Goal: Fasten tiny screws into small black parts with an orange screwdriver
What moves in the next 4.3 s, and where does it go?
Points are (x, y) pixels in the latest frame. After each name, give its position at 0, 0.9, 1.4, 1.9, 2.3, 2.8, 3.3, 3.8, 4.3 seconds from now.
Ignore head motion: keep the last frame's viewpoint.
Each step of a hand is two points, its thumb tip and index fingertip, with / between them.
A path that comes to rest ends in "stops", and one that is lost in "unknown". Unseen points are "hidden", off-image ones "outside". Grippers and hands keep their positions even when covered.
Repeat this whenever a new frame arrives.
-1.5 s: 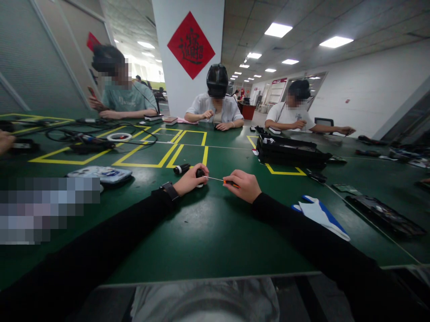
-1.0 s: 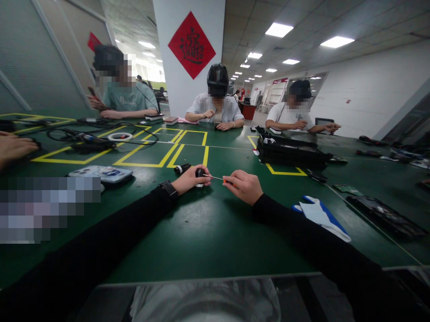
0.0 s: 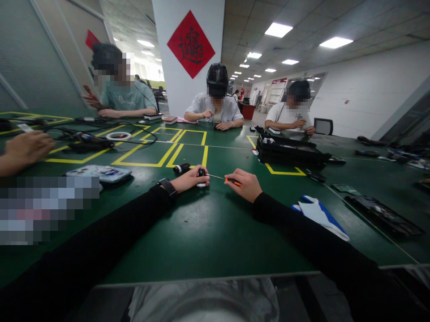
orange and black screwdriver: (228, 180) (226, 180) (228, 177) (227, 172) (225, 174) (223, 183) (226, 182) (228, 184) (233, 171)
black cylindrical part with white ring: (202, 177) (199, 178) (199, 181) (207, 183) (210, 186) (211, 190) (211, 190) (211, 189) (207, 184)
left hand: (209, 178)/(208, 174) (206, 180)/(206, 174) (206, 172)/(204, 172) (212, 172)/(215, 173) (215, 174)/(219, 176) (218, 177)/(220, 182) (219, 177)/(220, 182) (219, 176)/(220, 181) (211, 172)/(217, 175)
right hand: (228, 183)/(226, 178) (227, 184)/(225, 179) (230, 182)/(230, 178) (219, 178)/(220, 175) (218, 180)/(217, 178) (220, 184)/(217, 182) (220, 184)/(218, 182) (221, 186)/(219, 183) (234, 174)/(229, 178)

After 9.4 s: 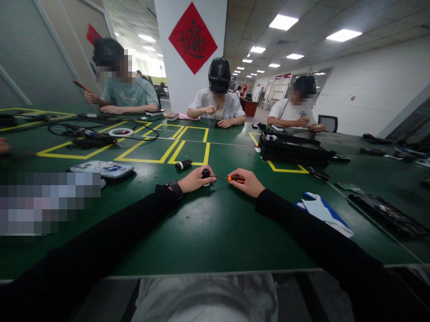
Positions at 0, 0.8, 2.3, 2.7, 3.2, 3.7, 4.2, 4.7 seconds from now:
left hand: (216, 179)/(213, 176) (216, 179)/(214, 175) (210, 187)/(212, 174) (209, 186)/(213, 174) (210, 185)/(212, 173) (208, 187)/(211, 173) (206, 186)/(211, 173) (208, 182)/(210, 172)

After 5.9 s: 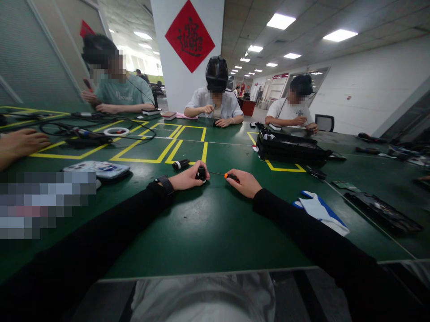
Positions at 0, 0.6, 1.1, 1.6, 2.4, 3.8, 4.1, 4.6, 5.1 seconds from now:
left hand: (203, 183)/(207, 171) (209, 181)/(207, 172) (208, 180)/(207, 173) (209, 173)/(208, 172) (210, 174)/(208, 173) (210, 175)/(208, 174) (210, 176)/(208, 174) (210, 175)/(208, 174) (213, 170)/(209, 170)

